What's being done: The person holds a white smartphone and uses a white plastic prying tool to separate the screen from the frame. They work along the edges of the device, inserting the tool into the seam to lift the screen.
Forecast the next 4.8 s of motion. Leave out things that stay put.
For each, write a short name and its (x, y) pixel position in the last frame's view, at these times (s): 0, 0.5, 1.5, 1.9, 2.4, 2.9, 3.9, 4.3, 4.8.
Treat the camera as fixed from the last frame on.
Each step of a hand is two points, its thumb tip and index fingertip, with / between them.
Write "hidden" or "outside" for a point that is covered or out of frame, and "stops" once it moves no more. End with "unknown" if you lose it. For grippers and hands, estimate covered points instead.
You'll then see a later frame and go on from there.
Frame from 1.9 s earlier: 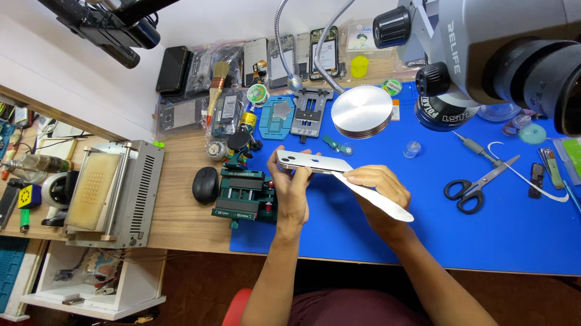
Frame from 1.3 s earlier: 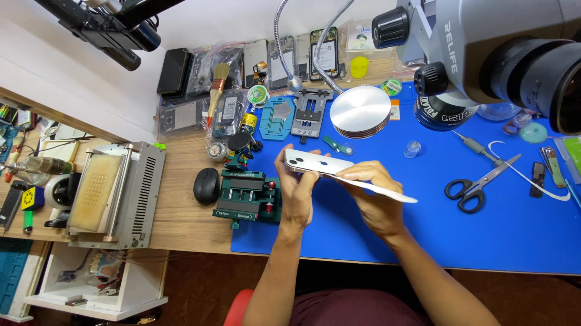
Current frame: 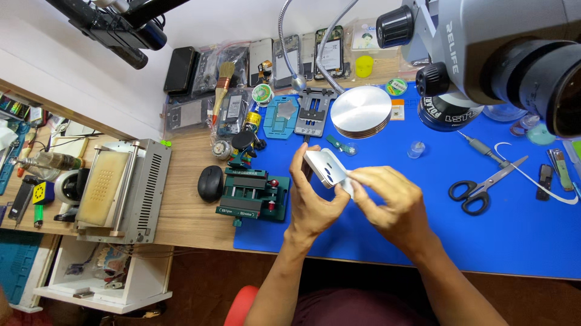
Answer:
white smartphone: (326, 168) (327, 167) (326, 170) (329, 168) (329, 171) (328, 170) (327, 168) (335, 168) (341, 173)
left hand: (340, 187)/(304, 145) (345, 187)/(305, 147) (347, 184)/(299, 157) (348, 188)/(302, 157) (348, 189)/(303, 159) (348, 189)/(305, 149) (348, 187)/(304, 150) (352, 186)/(315, 147) (353, 182)/(336, 157)
right hand: (350, 182)/(347, 179) (340, 187)/(338, 187) (338, 186)/(337, 186) (337, 194)/(334, 183) (331, 201)/(329, 187) (341, 187)/(336, 184) (343, 182)/(340, 184) (350, 180)/(347, 180) (354, 176)/(347, 179)

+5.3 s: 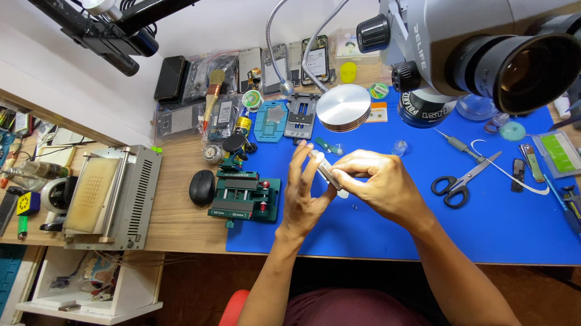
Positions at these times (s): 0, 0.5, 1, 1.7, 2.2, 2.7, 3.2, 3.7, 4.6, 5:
white smartphone: (326, 169) (323, 166) (315, 159) (313, 160) (313, 160) (310, 165) (308, 163) stops
left hand: (336, 177)/(322, 156) (331, 176)/(325, 158) (335, 175)/(315, 164) (334, 173)/(312, 167) (333, 172)/(310, 167) (338, 176)/(291, 154) (318, 169)/(287, 149) (314, 167)/(284, 147) (284, 159)/(286, 147) (281, 160)/(283, 142)
right hand: (338, 173)/(330, 176) (336, 174)/(327, 159) (331, 175)/(324, 174) (331, 176)/(325, 177) (328, 176)/(322, 175) (339, 174)/(332, 170) (336, 170)/(332, 171) (335, 165)/(336, 171) (354, 173)/(351, 169) (352, 173)/(353, 169)

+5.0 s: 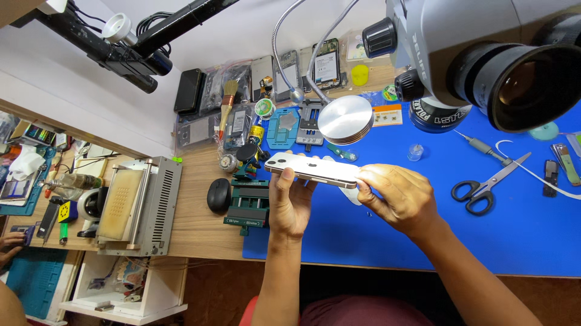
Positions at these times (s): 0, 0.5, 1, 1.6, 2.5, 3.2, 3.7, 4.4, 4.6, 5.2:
white smartphone: (313, 168) (312, 171) (311, 172) (313, 172) (316, 171) (314, 174) (315, 176) (335, 181) (332, 169) (336, 177)
left hand: (288, 170)/(291, 151) (287, 173)/(290, 151) (279, 168)/(299, 154) (282, 168)/(304, 153) (286, 163)/(318, 152) (285, 162)/(322, 151) (289, 164)/(326, 155) (319, 168)/(352, 183) (302, 167)/(321, 165) (325, 162)/(312, 147)
right hand: (358, 182)/(360, 178) (360, 182)/(361, 179) (362, 175)/(357, 172) (359, 181)/(359, 175) (357, 178)/(355, 172) (352, 181)/(351, 177) (348, 185)/(346, 182) (348, 200)/(320, 167) (327, 197)/(328, 157) (340, 173)/(332, 150)

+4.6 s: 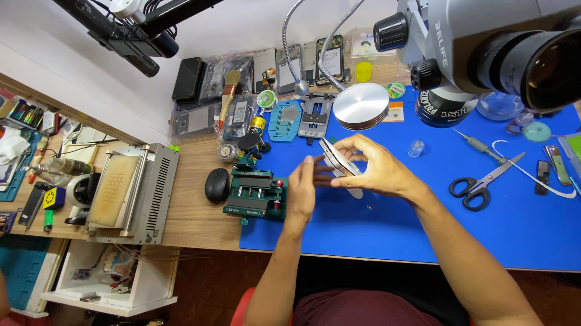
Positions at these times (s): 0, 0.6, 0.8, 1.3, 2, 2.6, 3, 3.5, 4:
white smartphone: (339, 159) (341, 168) (344, 171) (343, 170) (342, 164) (314, 149) (307, 143) (317, 145) (313, 151)
flat white plastic prying tool: (351, 187) (351, 187) (351, 187) (351, 187) (351, 187) (351, 187) (351, 187) (351, 187) (342, 167)
left hand: (308, 157)/(326, 156) (332, 152)/(318, 138) (331, 150)/(320, 141) (330, 153)/(322, 145) (333, 156)/(323, 149) (279, 143)/(271, 140) (267, 147)/(258, 143) (288, 151)/(266, 143) (300, 158)/(271, 148)
right hand: (333, 187)/(334, 147) (346, 164)/(338, 142) (350, 161)/(341, 149) (348, 166)/(342, 166) (351, 166)/(349, 171) (373, 165)/(371, 159) (366, 169)/(365, 163) (361, 172)/(360, 167) (341, 180)/(355, 169)

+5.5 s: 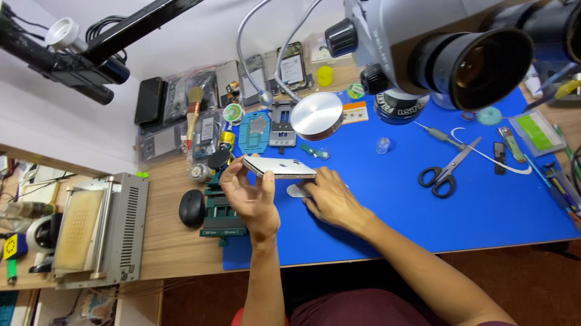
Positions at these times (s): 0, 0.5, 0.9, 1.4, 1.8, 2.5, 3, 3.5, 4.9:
white smartphone: (280, 168) (304, 177) (317, 172) (318, 181) (309, 173) (306, 166) stops
flat white plastic prying tool: (300, 190) (307, 191) (315, 193) stops
left hand: (274, 173)/(241, 166) (334, 201)/(327, 202) (344, 211)/(350, 206) (312, 176)/(310, 161) (304, 173)/(296, 154) (304, 170)/(290, 149) (311, 171)/(290, 149) (311, 172)/(290, 150) (284, 174)/(276, 150)
right hand: (305, 202)/(309, 195) (329, 175)/(312, 183) (332, 186)/(318, 179) (331, 202)/(321, 178) (343, 185)/(332, 182) (338, 181)/(331, 176) (330, 178)/(330, 178) (328, 177)/(328, 178) (326, 182)/(326, 181)

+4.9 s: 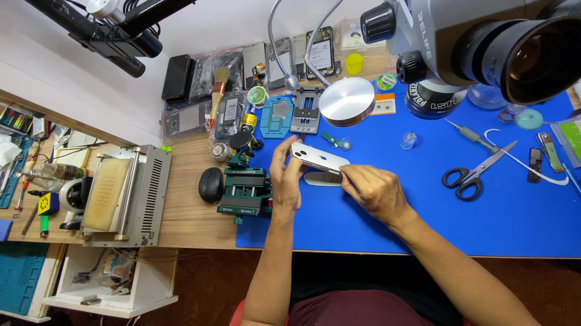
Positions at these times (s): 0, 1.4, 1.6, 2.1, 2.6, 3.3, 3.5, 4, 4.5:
left hand: (300, 161)/(294, 137) (313, 161)/(298, 138) (316, 157)/(297, 134) (301, 152)/(290, 128) (299, 160)/(289, 130) (328, 169)/(298, 132) (342, 167)/(301, 139) (343, 166)/(302, 143) (352, 166)/(320, 140)
right hand: (342, 173)/(342, 171) (331, 164)/(331, 163) (334, 159)/(330, 157) (365, 178)/(359, 175) (363, 186)/(360, 180) (362, 178)/(362, 174) (363, 172)/(363, 170) stops

